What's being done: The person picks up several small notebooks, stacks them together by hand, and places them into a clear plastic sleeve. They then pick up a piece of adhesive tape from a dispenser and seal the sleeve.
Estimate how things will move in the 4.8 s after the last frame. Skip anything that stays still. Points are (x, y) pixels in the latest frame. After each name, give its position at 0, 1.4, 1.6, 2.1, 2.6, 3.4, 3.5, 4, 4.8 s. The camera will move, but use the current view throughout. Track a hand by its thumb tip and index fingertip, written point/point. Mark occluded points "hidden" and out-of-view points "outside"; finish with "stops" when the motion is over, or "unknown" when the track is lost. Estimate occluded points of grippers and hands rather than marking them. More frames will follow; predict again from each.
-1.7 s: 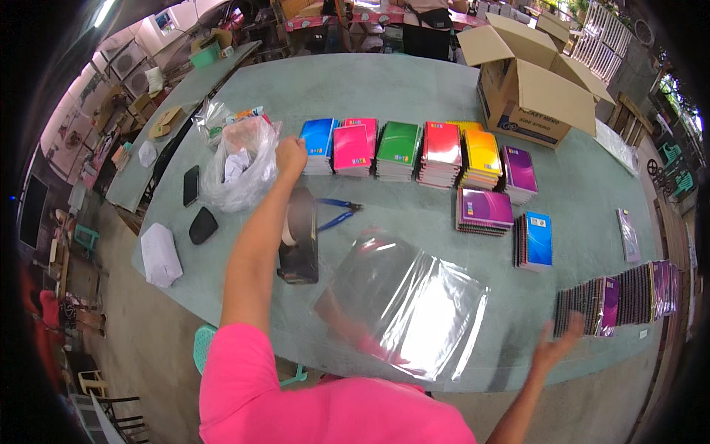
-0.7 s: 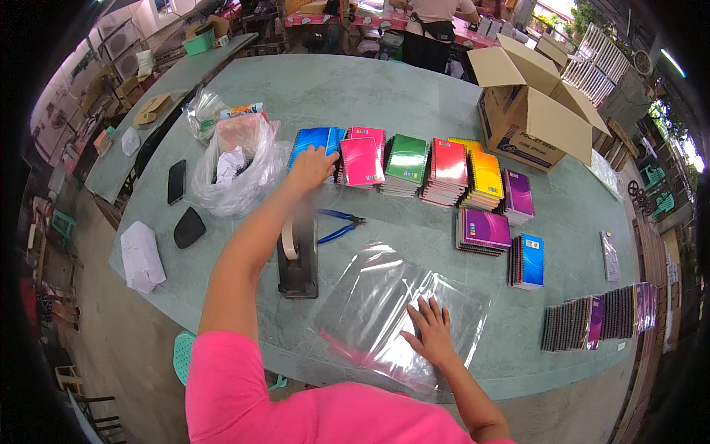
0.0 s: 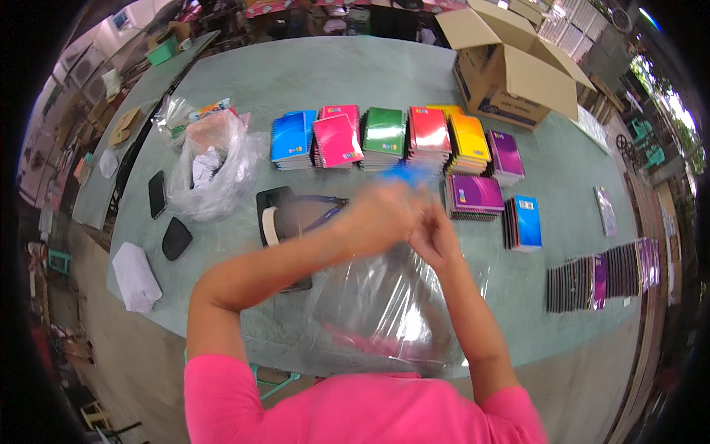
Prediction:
stack of small spiral notebooks with blue cover: (408, 178) (416, 248) (418, 254) (428, 254) (441, 266) (482, 265) (475, 271) (487, 271) (483, 284)
pink spiral notebook: (336, 140) (423, 249) (441, 265) hidden hidden hidden hidden hidden hidden
pink spiral notebook: (341, 111) (408, 178) (414, 256) (420, 263) (418, 266) (444, 266) (447, 266) (451, 270) (459, 276)
green spiral notebook: (384, 131) (384, 131) (382, 123) (452, 243) (448, 269) hidden hidden hidden hidden
green spiral notebook: hidden hidden hidden (398, 132) (431, 130) (473, 296) (465, 294) (476, 299) (467, 322)
red spiral notebook: (429, 129) (429, 129) (429, 129) (429, 129) (429, 129) (492, 254) (484, 266) (500, 277) hidden
yellow spiral notebook: (469, 137) (469, 137) (469, 137) (469, 137) (469, 137) (469, 137) (469, 137) (499, 258) (474, 311)
yellow spiral notebook: hidden hidden hidden hidden hidden hidden hidden (487, 140) (510, 272)
left hand: (396, 210)/(406, 192) (396, 169)/(409, 164) (391, 162)/(398, 150) (429, 196)/(444, 191) (406, 146)/(414, 133) (483, 259)/(486, 245) (489, 224)/(490, 204) (491, 253)/(490, 245) (519, 211)/(519, 200)
right hand: (424, 207)/(408, 202) (444, 228)/(423, 227) (433, 246)/(423, 237) (457, 238)/(435, 232) (466, 244)/(445, 242) (497, 254)/(479, 245) (494, 264)/(479, 253) (505, 260)/(486, 250) (504, 279)/(488, 266)

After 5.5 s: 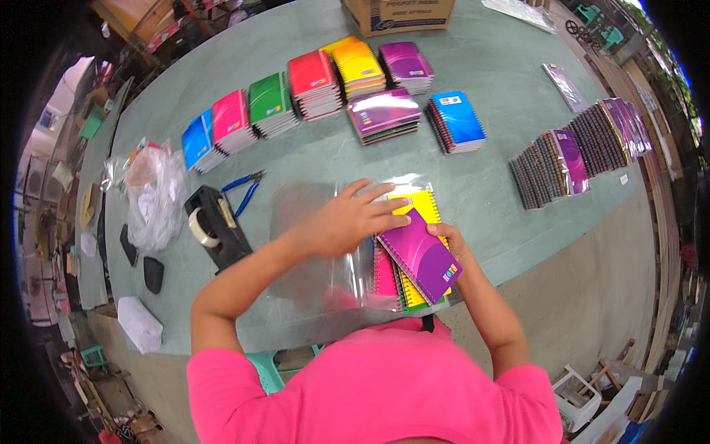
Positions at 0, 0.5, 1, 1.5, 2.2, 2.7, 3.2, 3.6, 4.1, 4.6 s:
stack of small spiral notebooks with blue cover: (413, 251) (337, 251) (357, 253) (370, 268) (363, 233) stops
left hand: (371, 231)/(403, 228) (347, 276)/(320, 235) (360, 277)/(333, 233) (363, 281)/(350, 245) (370, 260)/(366, 247) (359, 251)/(345, 254) (339, 252)/(337, 251) (435, 276)/(426, 276) (423, 281)/(425, 275) (360, 222)/(338, 203)
right hand: (433, 223)/(404, 222) (360, 270)/(355, 216) (351, 288)/(362, 223) (366, 287)/(377, 241) (367, 238)/(389, 248) (367, 238)/(393, 253) (369, 237)/(395, 253) (439, 214)/(445, 227) (429, 247)/(426, 263) (382, 249)/(392, 253)

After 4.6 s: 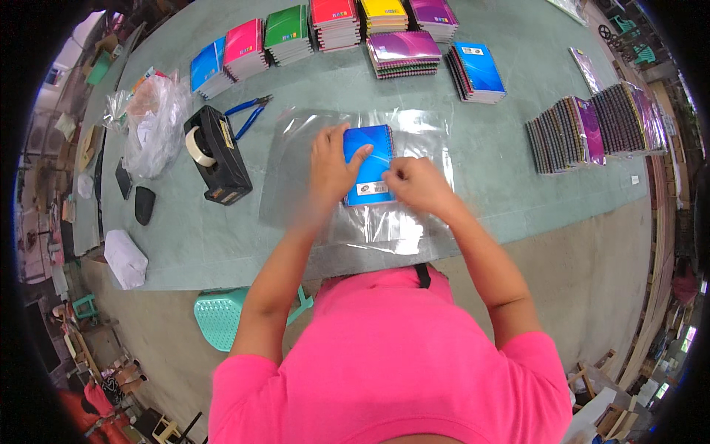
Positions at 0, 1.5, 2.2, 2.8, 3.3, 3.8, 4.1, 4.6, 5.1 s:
stack of small spiral notebooks with blue cover: (368, 165) (368, 167) (367, 168) (374, 166) (376, 164) (378, 164) (376, 165) (375, 166) (354, 157)
clear plastic sleeve: (372, 180) (370, 173) (366, 176) (377, 174) (377, 172) (381, 170) (379, 171) (375, 174) (356, 166)
piece of clear tape: hidden hidden hidden hidden hidden hidden (246, 189) (373, 155) hidden
left hand: (369, 150)/(348, 128) (388, 121)/(388, 116) (342, 174)/(337, 178) (384, 177)/(373, 176) (341, 184)/(331, 174) (218, 191)/(224, 201) (248, 190)/(242, 196) (375, 155)/(350, 139) (358, 190)/(329, 132)
right hand: (388, 179)/(398, 187) (378, 195)/(372, 156) (382, 199)/(369, 145) (367, 150)/(359, 120) (400, 176)/(385, 166) (389, 173)/(388, 159) (389, 177)/(377, 127) (391, 168)/(406, 117) (371, 185)/(382, 130)

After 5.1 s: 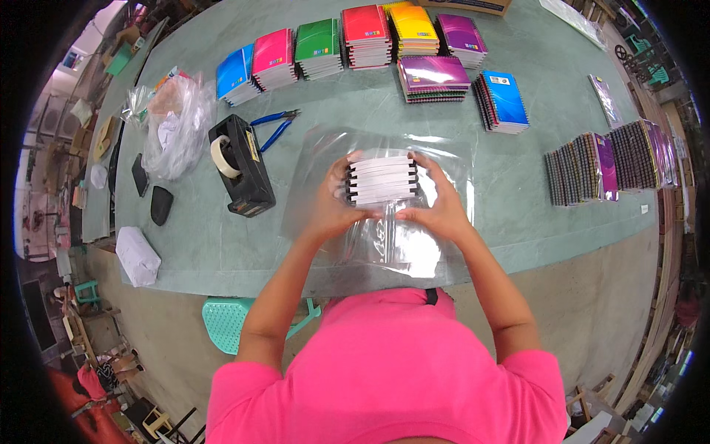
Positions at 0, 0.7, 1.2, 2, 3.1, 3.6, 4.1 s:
piece of clear tape: hidden hidden hidden hidden (259, 219) (390, 201) hidden
left hand: (384, 215)/(359, 154) (357, 192)/(364, 184) (375, 175)/(381, 161) (376, 194)/(379, 176) (248, 216)/(251, 225) (384, 197)/(387, 211) (408, 237)/(397, 244)
right hand: (398, 212)/(412, 159) (408, 207)/(396, 189) (403, 210)/(394, 197) (398, 188)/(391, 165) (395, 197)/(394, 188) (392, 202)/(389, 171) (377, 184)/(362, 132)

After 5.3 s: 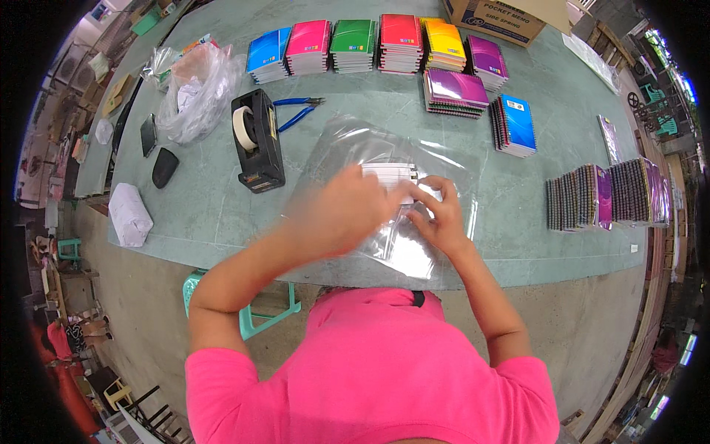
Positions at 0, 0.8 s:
left hand: (370, 235)/(392, 199) (362, 177)/(378, 162)
right hand: (410, 215)/(410, 183) (406, 216)/(393, 201)

